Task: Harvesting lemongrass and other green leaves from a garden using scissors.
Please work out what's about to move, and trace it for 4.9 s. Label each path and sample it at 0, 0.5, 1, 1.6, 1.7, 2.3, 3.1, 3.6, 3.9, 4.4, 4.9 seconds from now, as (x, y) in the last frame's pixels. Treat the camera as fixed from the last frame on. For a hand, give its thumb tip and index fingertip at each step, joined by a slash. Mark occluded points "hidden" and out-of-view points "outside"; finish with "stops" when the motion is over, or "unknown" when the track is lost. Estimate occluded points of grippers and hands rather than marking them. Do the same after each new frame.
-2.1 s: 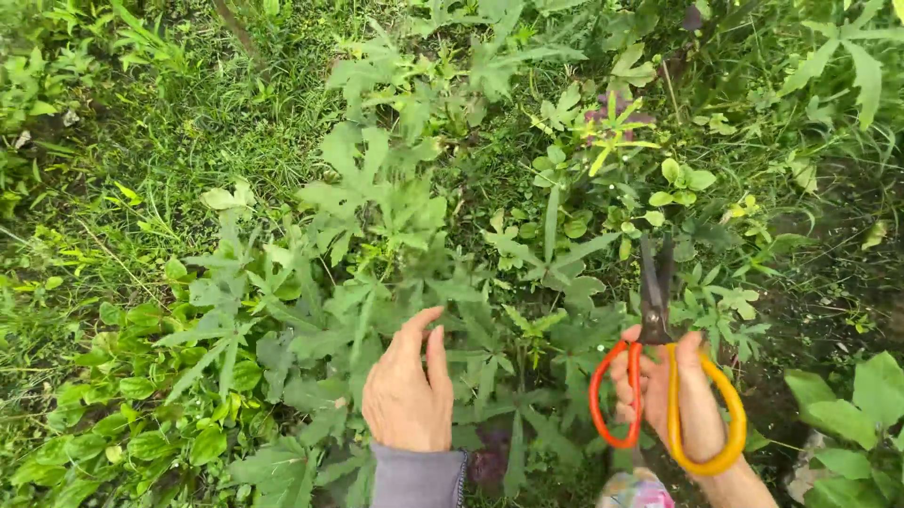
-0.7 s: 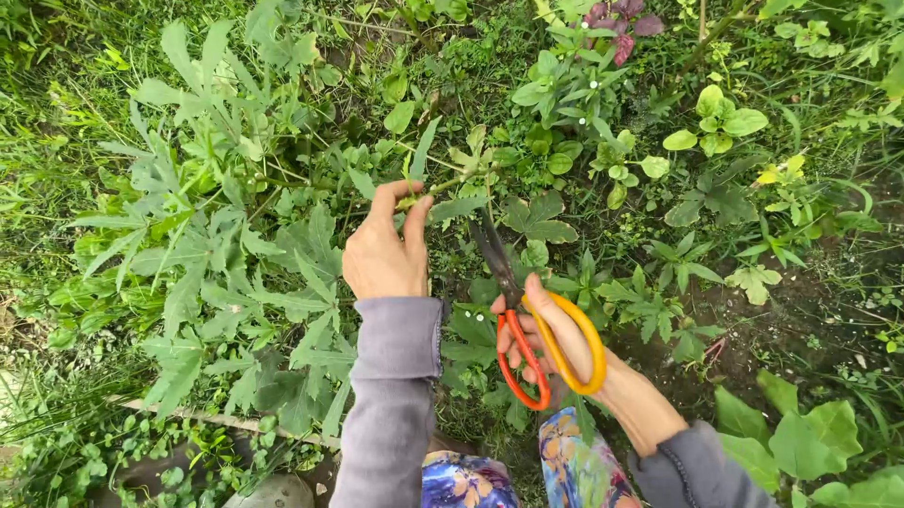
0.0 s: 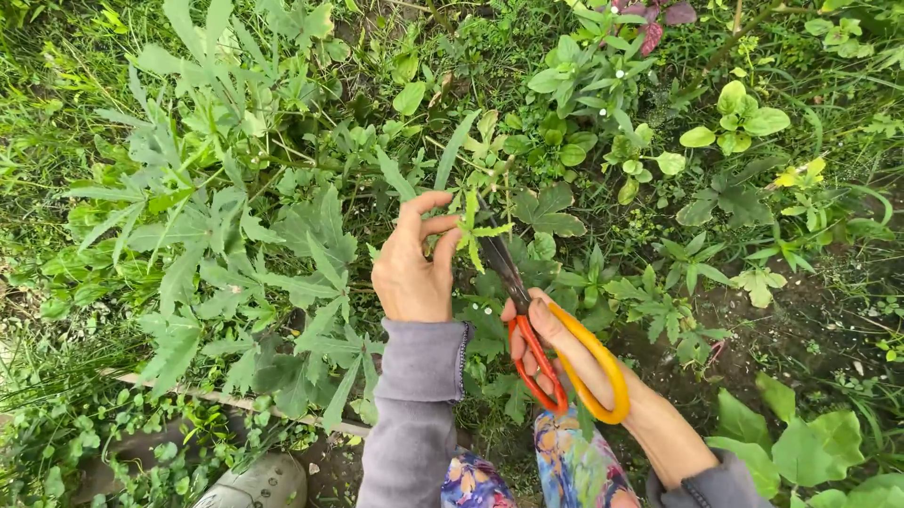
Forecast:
scissors with orange and yellow handles: (534, 319) (527, 306) (584, 332) (548, 248) (538, 231) (533, 178) (589, 291) (628, 273) (569, 219) (538, 164) (546, 207)
small leafy okra sprig: (470, 229) (479, 227) (437, 255) hidden hidden hidden hidden hidden hidden hidden hidden
left hand: (451, 229)/(436, 195) (459, 234)/(451, 207) (439, 261)/(430, 226) (440, 264)/(390, 208) (451, 261)/(408, 206) (450, 294)/(423, 251) (476, 288)/(461, 251) (487, 275)/(476, 240) (489, 277)/(480, 243) (489, 281)/(479, 248) (495, 264)/(485, 239)
right hand: (543, 301)/(509, 319) (513, 282)/(515, 326) (589, 330)/(561, 331) (589, 207)/(514, 248) (579, 185)/(503, 231) (576, 122)/(511, 175) (663, 248)/(552, 288) (665, 244)/(594, 270) (619, 162)/(538, 226) (553, 114)/(523, 173) (549, 168)/(537, 215)

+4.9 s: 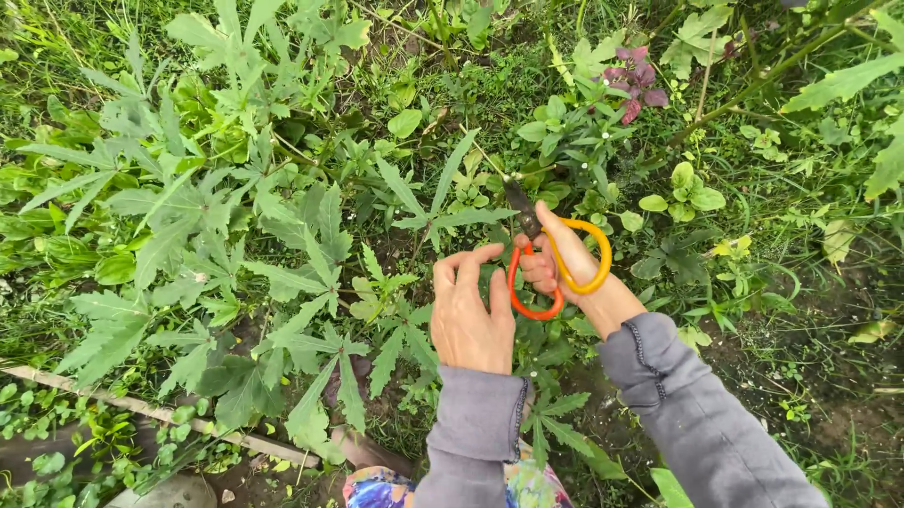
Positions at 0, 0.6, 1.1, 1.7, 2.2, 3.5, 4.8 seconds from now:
scissors with orange and yellow handles: (537, 237) (532, 269) (521, 257) (619, 376) (504, 444) outside outside
green okra pod: hidden hidden (509, 191) (462, 347) outside hidden hidden
left hand: (498, 277)/(493, 252) (507, 209)/(503, 209) (498, 208)/(495, 205) (447, 364)/(437, 356) outside outside outside
right hand: (544, 202)/(527, 243) (536, 224)/(498, 256) (524, 209)/(509, 253) (609, 362)/(600, 383) (478, 448)/(487, 450) outside outside

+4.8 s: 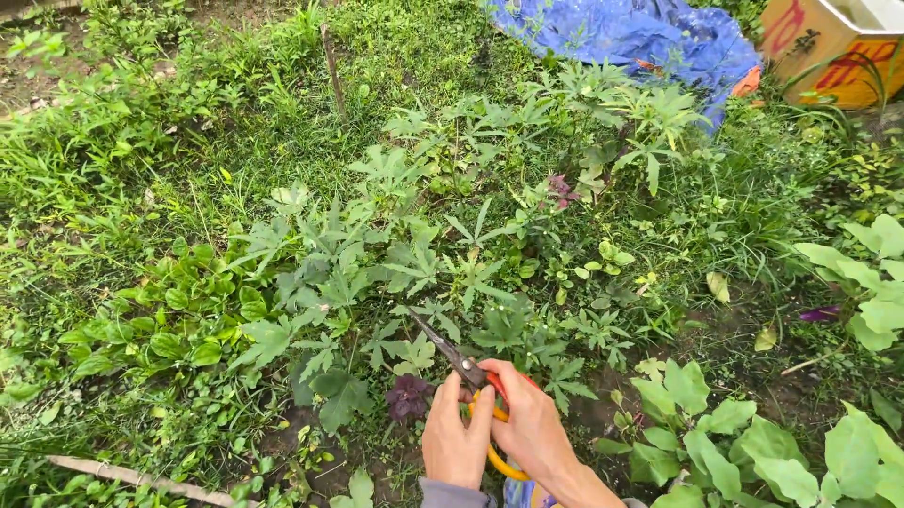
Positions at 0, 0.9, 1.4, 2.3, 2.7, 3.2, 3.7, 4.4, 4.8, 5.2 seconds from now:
scissors with orange and yellow handles: (477, 381) (712, 214) (666, 170) (666, 172) (674, 182) (726, 209) (705, 168) (702, 179) (703, 171) (664, 187)
left hand: (487, 396)/(468, 375) (701, 210)/(688, 193) (677, 184)/(672, 176) (646, 144)/(647, 142) (642, 153)/(643, 151) (664, 195)/(668, 192) (658, 207)/(666, 203) (656, 213)/(665, 208) (662, 204)/(670, 196) (635, 185)/(637, 179)
right hand: (481, 405)/(481, 365) (702, 210)/(690, 224) (669, 149)/(650, 181) (667, 156)/(653, 185) (674, 171)/(662, 192) (709, 216)/(725, 210) (684, 182)/(715, 168) (681, 190)/(706, 178) (691, 175)/(711, 174) (659, 183)/(652, 197)

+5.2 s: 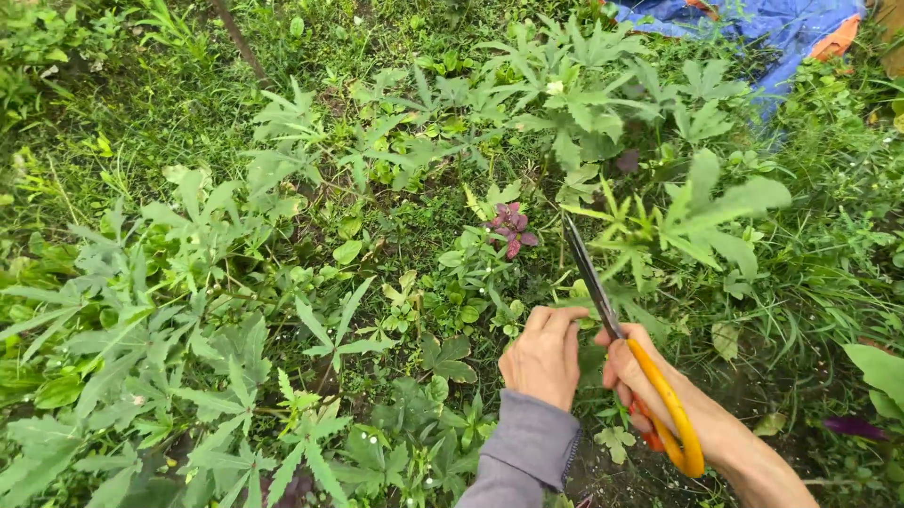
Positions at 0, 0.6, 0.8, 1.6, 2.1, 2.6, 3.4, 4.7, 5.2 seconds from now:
scissors with orange and yellow handles: (621, 346) (502, 419) (457, 456) outside outside outside outside outside outside
left hand: (572, 326)/(579, 313) (385, 400)/(393, 360) (308, 464)/(318, 411) outside outside outside outside outside outside
right hand: (608, 347)/(600, 348) (483, 424)/(484, 425) (439, 471)/(446, 465) outside outside outside outside outside unknown

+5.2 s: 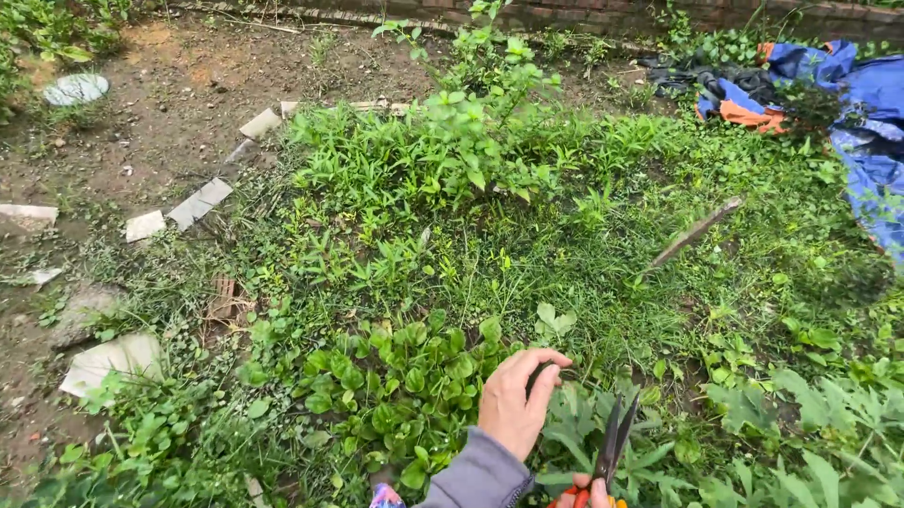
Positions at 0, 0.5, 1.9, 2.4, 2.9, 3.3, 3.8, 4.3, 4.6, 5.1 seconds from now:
scissors with orange and yellow handles: (581, 461) (546, 396) (215, 146) (91, 129) outside outside outside outside outside outside
green okra pod: hidden hidden (162, 185) (0, 119) outside outside outside outside outside outside
left hand: (552, 370)/(559, 364) (437, 254)/(446, 252) (149, 178)/(115, 148) (3, 121)/(8, 111) outside outside outside outside outside outside

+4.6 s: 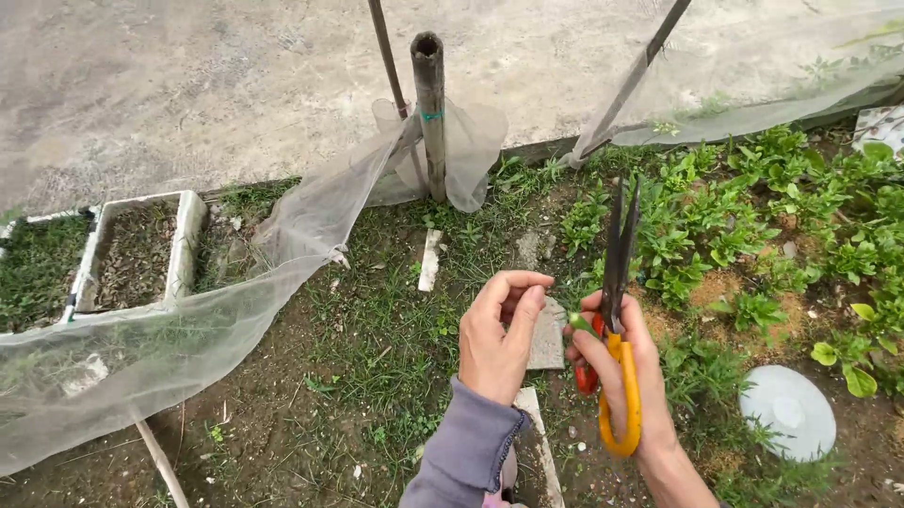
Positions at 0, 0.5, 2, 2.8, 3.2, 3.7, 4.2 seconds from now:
scissors with orange and yellow handles: (613, 325) (528, 105) outside outside outside outside outside
green okra pod: (581, 323) (508, 112) outside outside outside outside outside
thin wooden stake: (395, 87) (395, 87) outside outside outside outside outside
white mesh netting: (290, 254) (290, 254) outside outside outside outside outside
left hand: (537, 289)/(543, 281) (450, 48)/(447, 42) outside outside outside outside outside
right hand: (574, 336)/(585, 310) (504, 118)/(511, 97) outside outside outside outside outside

